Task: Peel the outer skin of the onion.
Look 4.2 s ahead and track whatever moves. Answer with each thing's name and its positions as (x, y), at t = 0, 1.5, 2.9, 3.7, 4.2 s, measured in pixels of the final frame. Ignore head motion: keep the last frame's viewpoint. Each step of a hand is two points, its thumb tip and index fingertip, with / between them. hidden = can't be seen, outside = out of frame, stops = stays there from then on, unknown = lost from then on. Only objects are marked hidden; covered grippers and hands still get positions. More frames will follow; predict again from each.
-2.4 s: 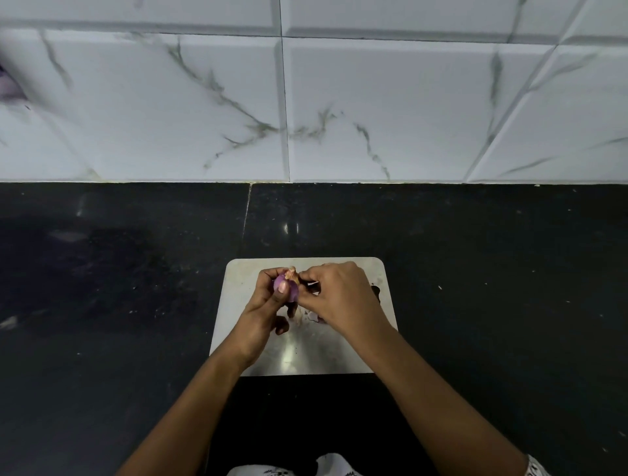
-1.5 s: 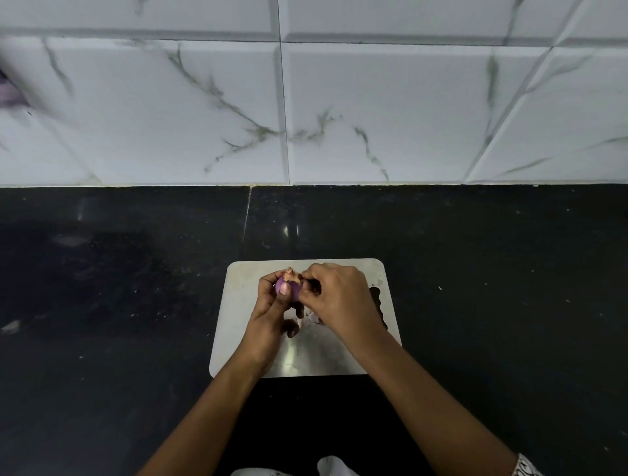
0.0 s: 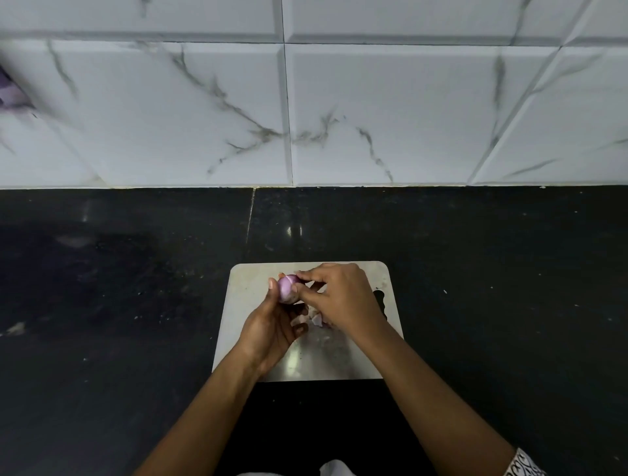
small purple onion: (289, 289) (296, 303) (295, 282) (290, 290) (289, 287)
left hand: (277, 276)/(313, 281) (299, 302)/(300, 278) (288, 291)/(293, 268) (290, 294)/(297, 280) (283, 292)/(299, 284)
right hand: (286, 283)/(293, 266) (296, 290)/(298, 282) (325, 271)/(321, 267) (306, 294)/(305, 286) (288, 287)/(293, 264)

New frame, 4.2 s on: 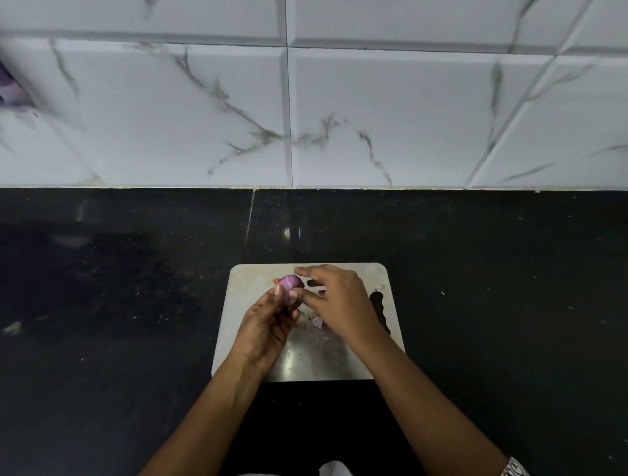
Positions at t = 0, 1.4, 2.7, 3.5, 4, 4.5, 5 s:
small purple onion: (290, 288) (287, 299) (281, 286) (279, 282) (265, 302) (275, 302) (278, 293)
left hand: (285, 291)/(299, 284) (285, 301)/(292, 278) (289, 295)/(280, 276) (285, 290)/(281, 273) (269, 292)/(277, 294) (274, 288)/(289, 291) (274, 291)/(288, 279)
right hand: (289, 288)/(294, 265) (297, 276)/(300, 273) (306, 278)/(291, 263) (288, 291)/(291, 279) (335, 311)/(316, 275) (294, 299)/(289, 274) (294, 291)/(291, 278)

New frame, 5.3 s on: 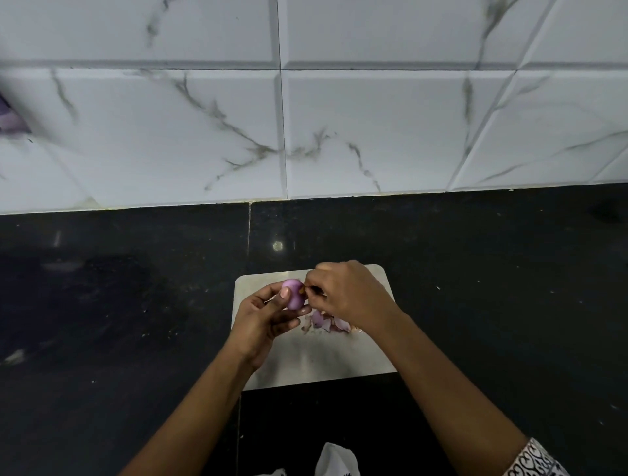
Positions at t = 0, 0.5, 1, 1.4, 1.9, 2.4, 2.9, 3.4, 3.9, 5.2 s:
left hand: (289, 289)/(301, 281) (295, 300)/(297, 277) (298, 299)/(296, 279) (306, 308)/(299, 282) (308, 311)/(298, 283) (289, 287)/(301, 281) (302, 307)/(298, 277) (304, 309)/(294, 272) (293, 283)/(297, 273) (291, 277)/(305, 270)

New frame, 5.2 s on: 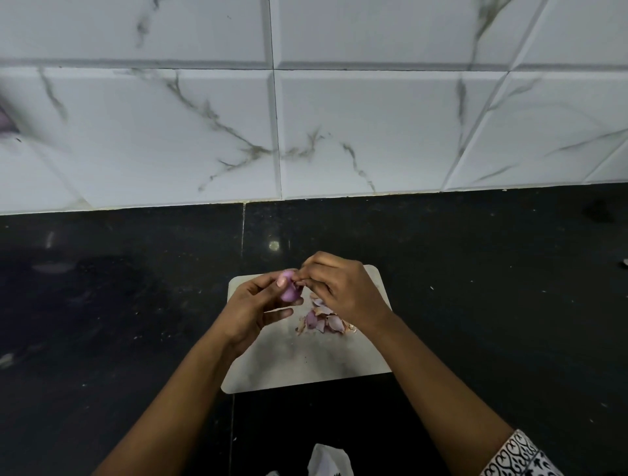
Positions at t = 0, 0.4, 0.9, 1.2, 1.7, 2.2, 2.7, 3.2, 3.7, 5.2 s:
small purple onion: (289, 286) (288, 281) (281, 284) (283, 282) (281, 281) (277, 280) (280, 286) (283, 288) (282, 287) (282, 282)
left hand: (284, 279)/(298, 271) (299, 296)/(290, 266) (284, 297)/(285, 269) (289, 297)/(289, 266) (285, 288)/(283, 265) (285, 291)/(278, 267) (287, 293)/(283, 271) (290, 302)/(289, 277) (291, 299)/(281, 265) (288, 290)/(285, 262)
right hand: (301, 278)/(297, 274) (303, 266)/(300, 259) (323, 288)/(317, 277) (291, 281)/(290, 265) (294, 277)/(296, 273) (297, 269)/(294, 269) (282, 284)/(284, 269) (300, 282)/(295, 287) (296, 296)/(295, 279) (296, 287)/(296, 275)

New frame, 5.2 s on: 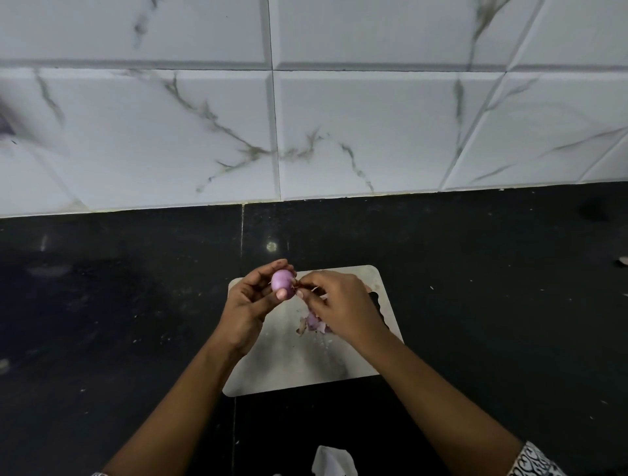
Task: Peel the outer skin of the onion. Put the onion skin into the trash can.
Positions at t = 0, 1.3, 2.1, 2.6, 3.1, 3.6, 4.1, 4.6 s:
small purple onion: (284, 284) (267, 293) (297, 302) (412, 293) (417, 295) stops
bunch of onion skins: (315, 322) (315, 322) (315, 322) (315, 322) (315, 322) (323, 318) (327, 301) hidden
left hand: (290, 291)/(286, 263) (254, 288)/(272, 279) (287, 298)/(297, 289) (269, 288)/(283, 310) (289, 308)/(287, 296) (300, 323)/(303, 305) (285, 295)/(296, 292) (294, 285)/(315, 284)
right hand: (298, 288)/(297, 276) (324, 297)/(324, 294) (289, 310)/(293, 284) (405, 304)/(412, 279) (359, 286)/(349, 273) (336, 331)/(327, 295) (331, 308)/(326, 295) (296, 306)/(292, 301)

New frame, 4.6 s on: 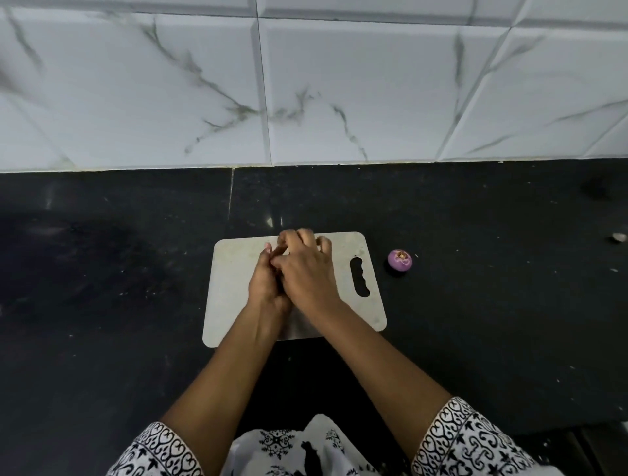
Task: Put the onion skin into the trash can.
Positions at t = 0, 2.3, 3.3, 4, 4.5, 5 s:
bunch of onion skins: hidden (260, 277) (235, 284) (245, 282) (276, 280) (247, 280)
left hand: (276, 244)/(296, 244) (262, 270)/(280, 269) (214, 262)/(222, 277) (229, 261)/(235, 272) (260, 256)/(277, 259) (229, 260)/(238, 264)
right hand: (276, 263)/(273, 259) (243, 291)/(247, 283) (281, 308)/(267, 306) (307, 266)/(300, 262) (267, 269)/(264, 263) (293, 308)/(295, 296)

